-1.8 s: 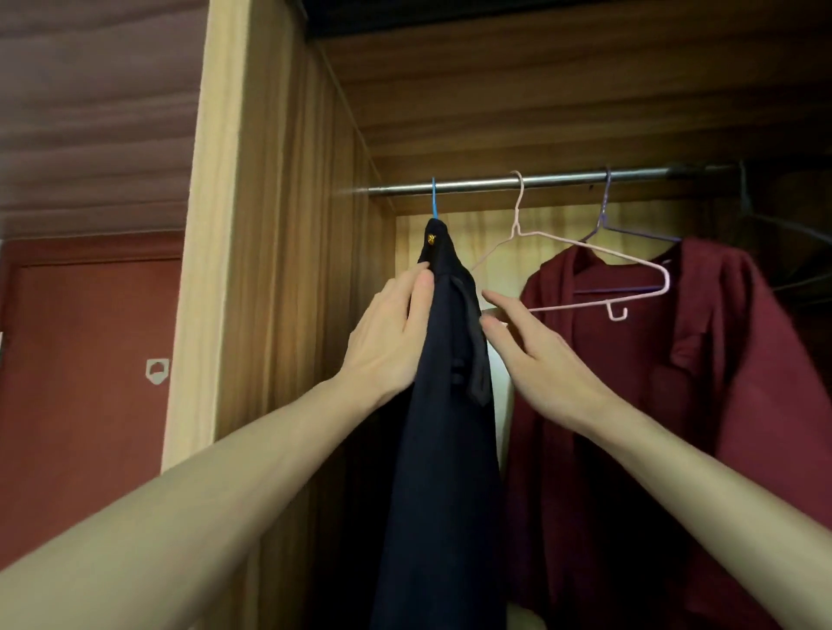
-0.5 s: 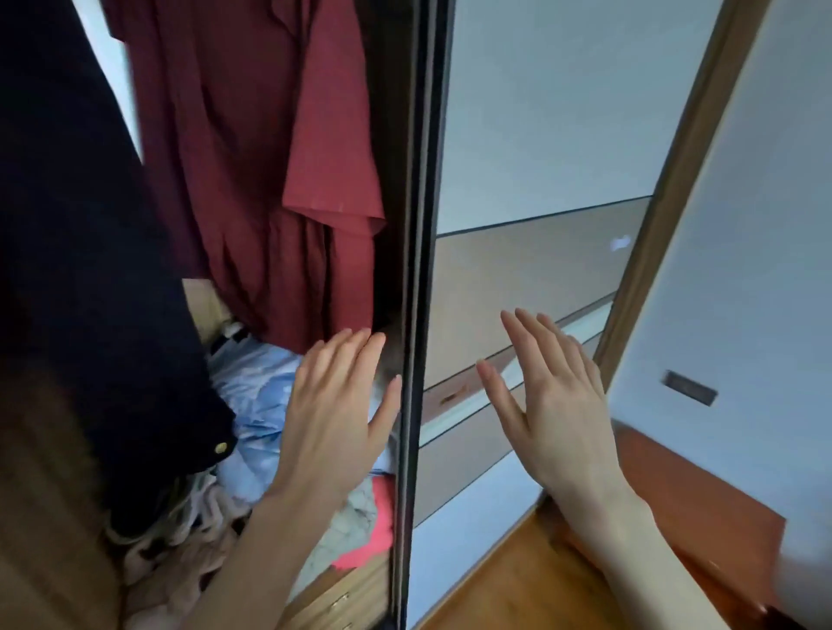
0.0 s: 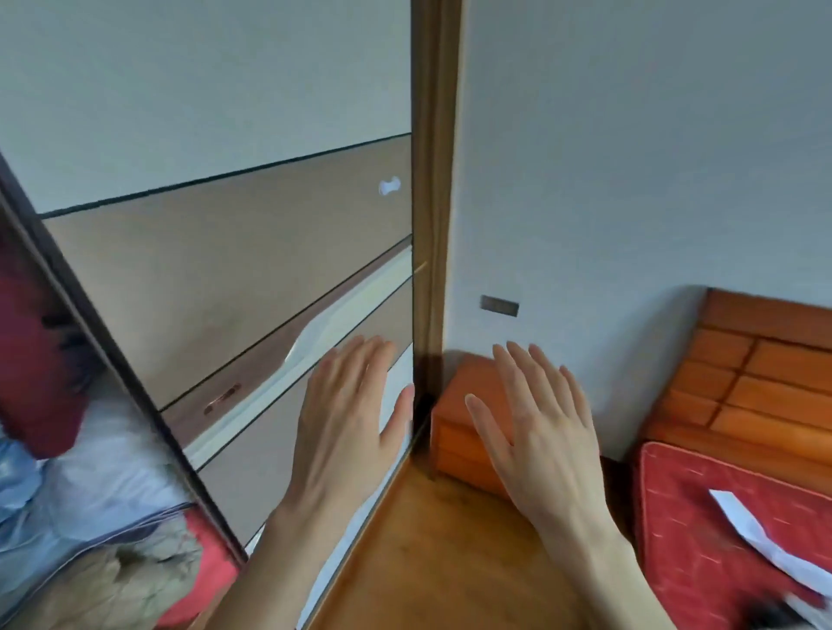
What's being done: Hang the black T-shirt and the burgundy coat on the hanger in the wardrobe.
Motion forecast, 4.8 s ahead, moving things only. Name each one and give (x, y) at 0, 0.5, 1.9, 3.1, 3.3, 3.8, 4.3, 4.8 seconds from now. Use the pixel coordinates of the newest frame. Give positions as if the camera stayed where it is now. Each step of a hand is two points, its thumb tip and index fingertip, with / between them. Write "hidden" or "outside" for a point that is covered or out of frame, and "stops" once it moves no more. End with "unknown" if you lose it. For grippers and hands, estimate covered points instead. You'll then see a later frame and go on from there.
left hand: (406, 385)/(388, 347) (675, 410)/(657, 370) outside unknown
right hand: (472, 395)/(499, 348) (741, 442)/(780, 419) unknown

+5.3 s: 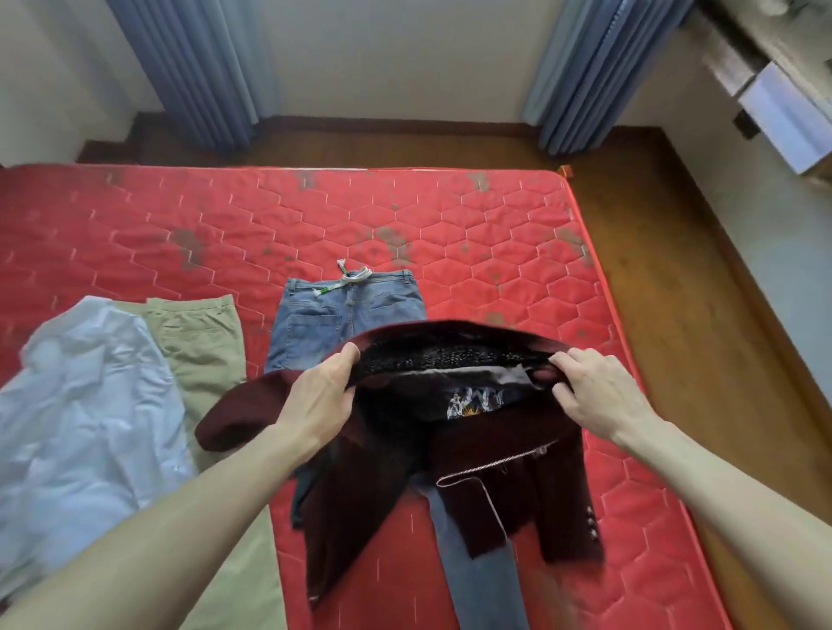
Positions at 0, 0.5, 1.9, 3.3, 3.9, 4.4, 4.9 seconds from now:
burgundy coat with black collar: (435, 435) (418, 511) outside hidden hidden hidden hidden
left hand: (350, 387)/(354, 366) (265, 413)/(259, 401) (155, 490)/(189, 383) unknown
right hand: (561, 386)/(557, 369) (650, 528)/(600, 492) unknown

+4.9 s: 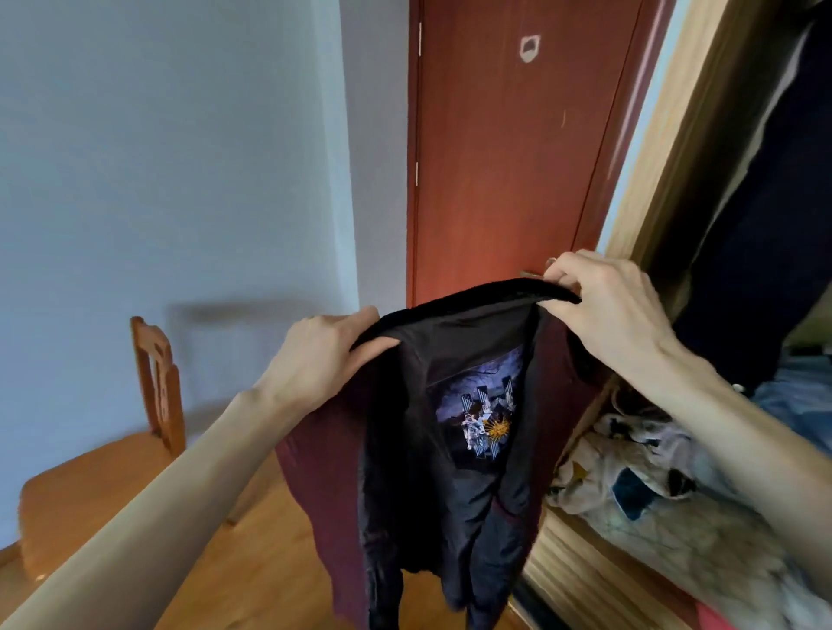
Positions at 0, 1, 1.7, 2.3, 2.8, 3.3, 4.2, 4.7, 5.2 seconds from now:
burgundy coat with black collar: (442, 461) (715, 394) outside outside outside outside outside (729, 298) (601, 351)
left hand: (395, 338)/(357, 339) (692, 210)/(663, 222) outside outside outside outside outside outside/(792, 94) (734, 183)/(711, 170)
right hand: (543, 302)/(549, 291) outside outside outside outside outside outside outside outside

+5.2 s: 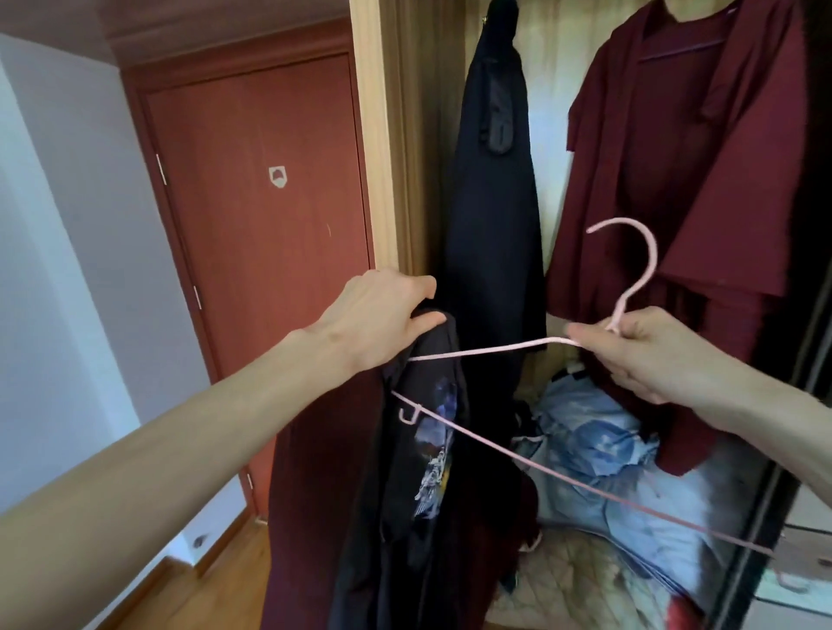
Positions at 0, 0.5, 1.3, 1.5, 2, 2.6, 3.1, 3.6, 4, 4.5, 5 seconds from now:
burgundy coat with black collar: (397, 500) (401, 528) (420, 541) (408, 530) (381, 525) (354, 549) (367, 583) (398, 561) (403, 565) (419, 541) (470, 548)
pink wire hanger: (591, 403) (499, 436) (493, 427) (475, 403) (418, 386) (371, 396) (349, 448) (379, 403) (409, 414) (416, 402) (444, 392)
left hand: (444, 310)/(427, 299) (453, 344)/(420, 336) (450, 372)/(410, 367) (430, 358)/(387, 368) (372, 337)/(332, 362) (317, 363)/(285, 398) (309, 430)/(277, 452) (330, 372)/(286, 410) (355, 364)/(298, 407) (363, 375)/(311, 391) (377, 371)/(353, 377)
right hand: (564, 328)/(618, 368) (474, 352)/(526, 393) (501, 367)/(489, 403) (519, 439)/(495, 430) (450, 501)/(430, 448) (471, 446)/(469, 416) (521, 402)/(508, 368) (540, 403)/(556, 403) (507, 435)/(503, 399) (482, 386)/(485, 371) (548, 396)/(545, 372)

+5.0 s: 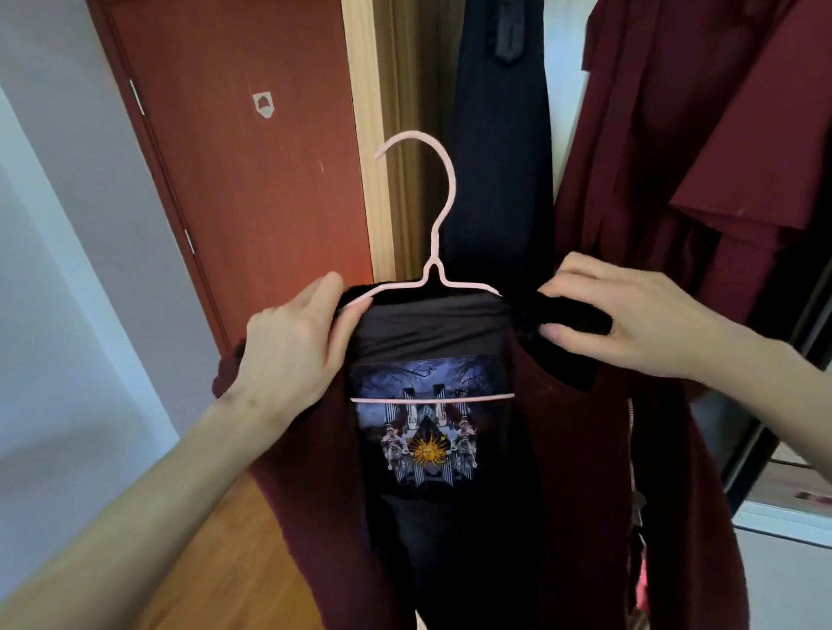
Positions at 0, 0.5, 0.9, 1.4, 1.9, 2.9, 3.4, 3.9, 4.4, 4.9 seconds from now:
burgundy coat with black collar: (455, 474) (448, 490) (476, 478) (587, 462) (739, 407) (693, 173) (648, 78) (643, 29) (636, 36) (635, 45)
pink wire hanger: (434, 325) (462, 356) (482, 350) (611, 305) (806, 238) outside outside outside outside outside
left hand: (361, 299)/(337, 307) (420, 316)/(381, 323) (443, 312)/(418, 316) (562, 265)/(500, 272) (723, 208)/(617, 245) outside outside outside outside outside
right hand: (543, 327)/(541, 303) (519, 346)/(516, 328) (543, 346)/(541, 321) (673, 278)/(673, 272) outside outside outside outside outside outside

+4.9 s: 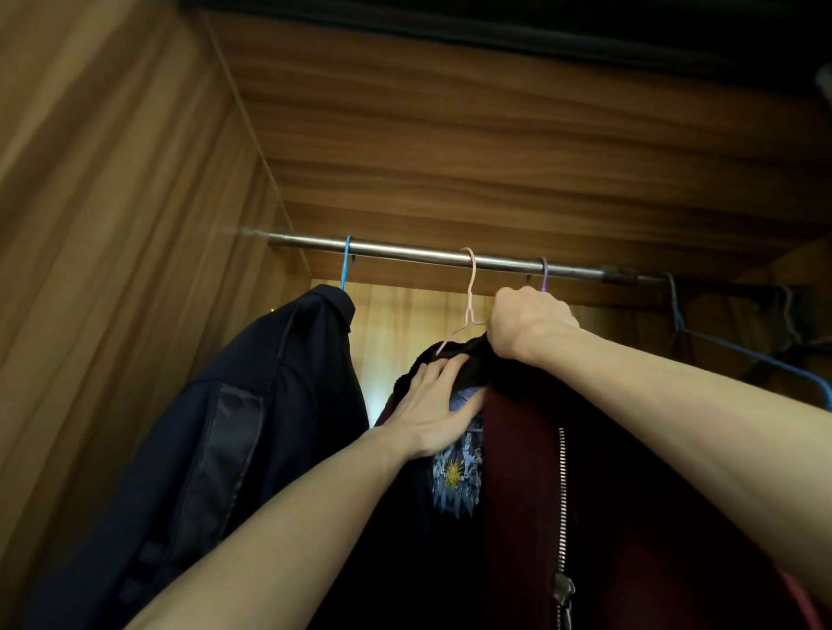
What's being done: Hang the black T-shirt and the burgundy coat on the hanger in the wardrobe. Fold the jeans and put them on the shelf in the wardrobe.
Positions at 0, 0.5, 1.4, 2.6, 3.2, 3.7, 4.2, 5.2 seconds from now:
burgundy coat with black collar: (494, 500) (491, 509) outside outside hidden hidden hidden hidden
pink wire hanger: (468, 351) (461, 349) (493, 371) hidden hidden hidden hidden hidden
left hand: (483, 388)/(468, 354) (467, 378)/(461, 356) outside unknown
right hand: (500, 322)/(504, 312) (490, 315)/(512, 324) outside unknown

